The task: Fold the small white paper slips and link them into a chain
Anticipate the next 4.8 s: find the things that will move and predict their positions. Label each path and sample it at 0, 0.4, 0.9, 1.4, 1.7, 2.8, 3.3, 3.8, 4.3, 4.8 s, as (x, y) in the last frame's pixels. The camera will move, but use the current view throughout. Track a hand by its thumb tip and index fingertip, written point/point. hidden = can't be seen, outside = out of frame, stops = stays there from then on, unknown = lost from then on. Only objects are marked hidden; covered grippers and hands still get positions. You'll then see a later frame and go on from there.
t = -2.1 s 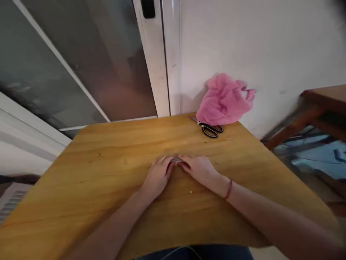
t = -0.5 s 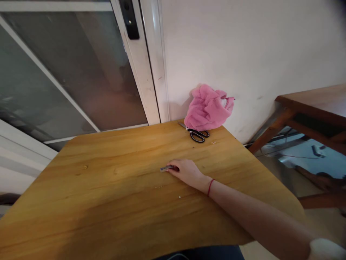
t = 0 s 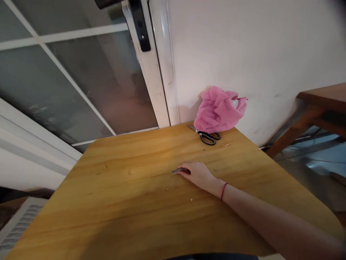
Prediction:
stack of small white paper slips: (178, 170) (176, 168) (174, 168) (172, 170) (171, 170) (170, 172) (171, 170) (176, 163) (173, 167) (171, 170)
right hand: (179, 171)/(176, 170) (179, 168)/(177, 168) (176, 170)/(177, 174) (174, 171)/(174, 175) (175, 170)/(175, 176) (172, 171)/(177, 175) (177, 166)/(180, 168) (180, 163)/(180, 165) (178, 167)/(179, 169) (177, 168)/(180, 175)

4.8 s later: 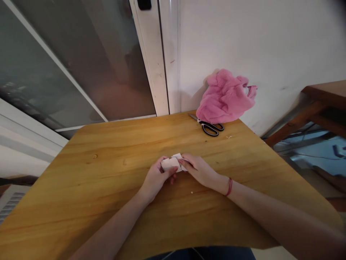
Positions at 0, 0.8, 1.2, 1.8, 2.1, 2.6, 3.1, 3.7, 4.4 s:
stack of small white paper slips: (174, 162) (184, 156) (175, 166) (184, 157) (184, 158) (174, 164) (188, 153) (181, 162) (177, 165)
left hand: (178, 167)/(173, 163) (168, 159)/(169, 150) (178, 165)/(175, 164) (171, 161)/(171, 155) (174, 162)/(170, 161) (177, 165)/(172, 166) (174, 161)/(173, 157) (175, 163)/(173, 163) (177, 163)/(179, 164)
right hand: (180, 161)/(183, 168) (186, 151)/(189, 159) (181, 161)/(182, 168) (186, 151)/(189, 161) (186, 152)/(189, 161) (176, 166)/(181, 170) (187, 149)/(191, 157) (181, 157)/(186, 165) (177, 162)/(180, 163)

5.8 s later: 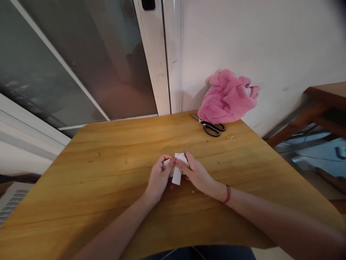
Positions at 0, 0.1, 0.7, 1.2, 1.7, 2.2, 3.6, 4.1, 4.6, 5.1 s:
stack of small white paper slips: (178, 166) (180, 164) (181, 164) (185, 158) (181, 163) (183, 158) (187, 154) (189, 152) (189, 152) (186, 158)
paper slip with dark patterned side: hidden hidden hidden hidden hidden hidden (183, 183) (183, 180) (180, 179) (178, 171)
left hand: (176, 159)/(174, 162) (176, 159)/(175, 162) (177, 161)/(171, 159) (168, 159)/(169, 152) (176, 162)/(177, 162) (177, 162)/(179, 153) (170, 172)/(180, 172) (183, 184)/(186, 179) (182, 184)/(183, 178) (177, 169)/(177, 171)
right hand: (177, 160)/(182, 164) (179, 158)/(183, 163) (181, 157)/(182, 164) (182, 156)/(185, 159) (178, 163)/(182, 164) (182, 156)/(184, 157) (185, 152)/(188, 155) (187, 151)/(189, 155) (186, 151)/(189, 155) (183, 155)/(188, 160)

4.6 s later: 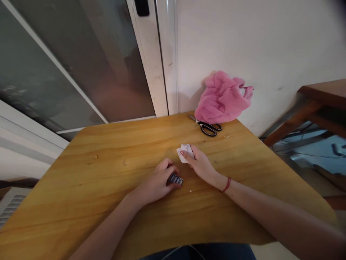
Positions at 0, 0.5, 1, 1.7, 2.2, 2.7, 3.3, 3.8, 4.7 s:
stack of small white paper slips: (185, 152) (183, 158) (181, 172) (173, 169) (174, 167) (179, 164) (178, 166) (177, 165) (172, 165)
paper slip with dark patterned side: (176, 179) (175, 171) hidden hidden hidden hidden hidden hidden hidden
left hand: (179, 184)/(180, 178) (173, 169)/(173, 171) (176, 172)/(179, 176) (171, 165)/(169, 153) (172, 163)/(173, 152) (172, 165)/(178, 159) (174, 171)/(176, 163) (173, 168)/(175, 163) (173, 168)/(173, 166)
right hand: (183, 151)/(185, 155) (180, 155)/(184, 160) (178, 162)/(182, 176) (174, 164)/(178, 172) (175, 163)/(174, 168) (177, 167)/(174, 162) (179, 170)/(179, 163) (177, 170)/(177, 162) (178, 161)/(179, 159)

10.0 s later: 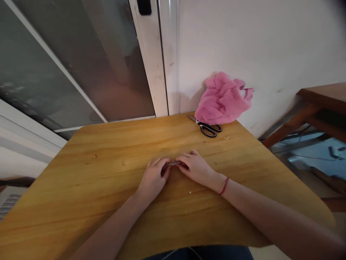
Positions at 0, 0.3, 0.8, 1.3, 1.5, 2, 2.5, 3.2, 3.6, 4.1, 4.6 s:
stack of small white paper slips: (173, 163) (172, 161) (169, 162) (167, 160) (168, 157) (168, 160) (169, 160) (170, 163) (168, 162) (172, 164) (171, 165)
left hand: (170, 167)/(171, 165) (172, 165)/(172, 156) (170, 161)/(176, 154) (170, 159)/(175, 154) (171, 159)/(176, 152) (171, 160)/(174, 157) (170, 161)/(172, 154) (178, 168)/(175, 162) (176, 165)/(173, 162) (180, 169)/(176, 163) (179, 168)/(177, 164)
right hand: (178, 164)/(176, 164) (176, 163)/(176, 165) (172, 164)/(171, 171) (171, 163)/(176, 178) (171, 161)/(176, 176) (175, 158)/(176, 157) (176, 156)/(174, 155) (181, 151)/(180, 150) (181, 151)/(179, 152) (178, 155)/(178, 155) (177, 158)/(173, 159)

